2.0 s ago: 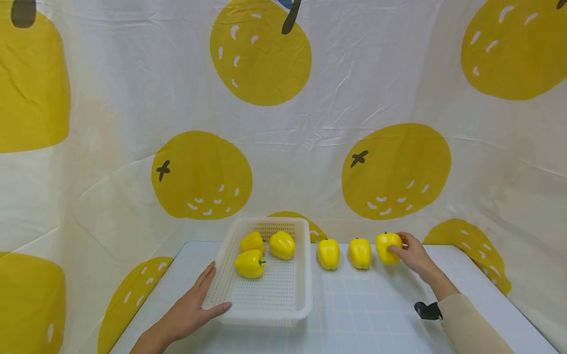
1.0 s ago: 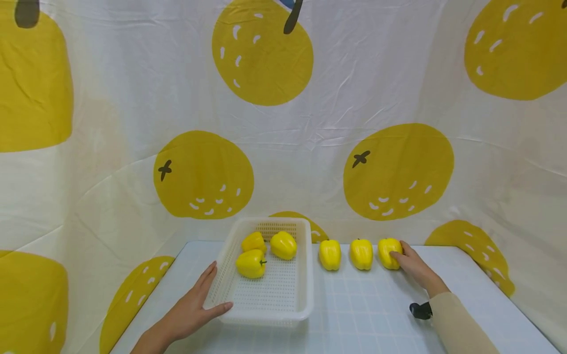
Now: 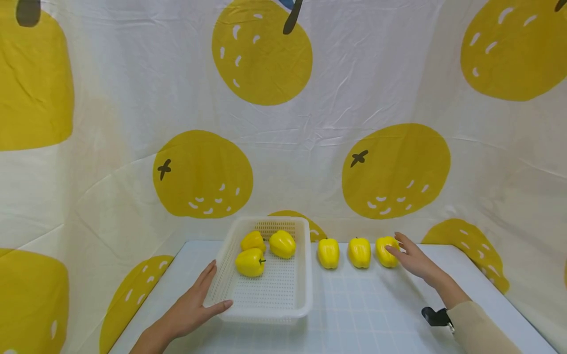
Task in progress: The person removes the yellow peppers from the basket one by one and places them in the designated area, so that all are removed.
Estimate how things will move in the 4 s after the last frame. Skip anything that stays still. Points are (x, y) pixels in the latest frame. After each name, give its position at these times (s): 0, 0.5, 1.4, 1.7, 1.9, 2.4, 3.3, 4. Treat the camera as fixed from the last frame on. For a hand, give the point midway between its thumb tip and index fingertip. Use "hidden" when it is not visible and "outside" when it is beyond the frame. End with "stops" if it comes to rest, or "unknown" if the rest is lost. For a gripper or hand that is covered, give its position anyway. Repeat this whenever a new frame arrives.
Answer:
right hand: (392, 242) (365, 239) (311, 240) (297, 241) (290, 242) (280, 243) (277, 250) (274, 241)

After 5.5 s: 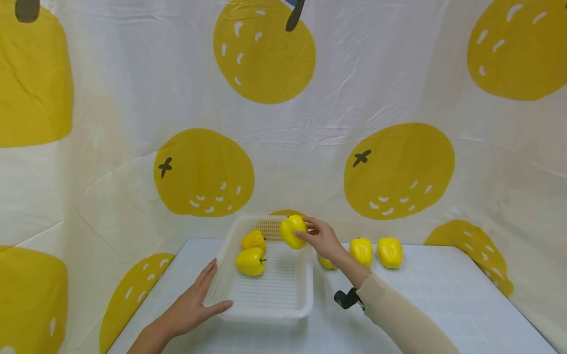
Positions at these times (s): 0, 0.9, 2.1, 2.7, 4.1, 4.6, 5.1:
yellow bell pepper: (294, 231) (327, 254) (333, 285) stops
right hand: (296, 227) (331, 248) (338, 280) (340, 287) (271, 255) (250, 272) (252, 258)

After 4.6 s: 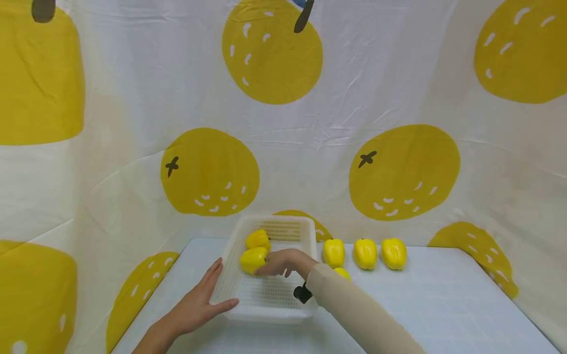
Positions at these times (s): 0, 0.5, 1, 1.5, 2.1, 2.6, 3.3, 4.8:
yellow bell pepper: (254, 261) (256, 262) (259, 262) (269, 253) (282, 247) (298, 250) (330, 254) (373, 279)
right hand: (255, 271) (257, 258) (261, 255) (271, 246) (281, 241) (297, 243) (330, 248) (377, 269)

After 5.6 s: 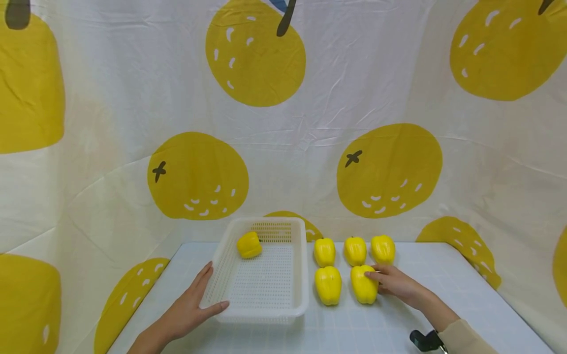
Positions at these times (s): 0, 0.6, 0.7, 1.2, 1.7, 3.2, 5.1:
yellow bell pepper: (249, 245) (249, 245) (249, 245) (249, 245) (249, 245) (248, 245) (242, 269)
right hand: (366, 274) (372, 268) (373, 265) (362, 258) (330, 251) (251, 247) (252, 236)

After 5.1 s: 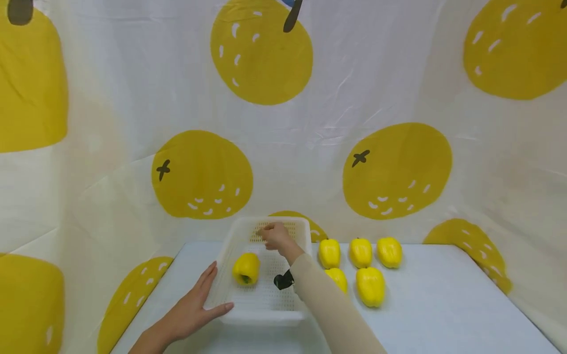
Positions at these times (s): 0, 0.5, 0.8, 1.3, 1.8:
yellow bell pepper: (246, 269) (276, 293) (279, 300) (272, 281) hidden
right hand: (256, 236) (260, 290) (269, 302) (270, 278) unknown

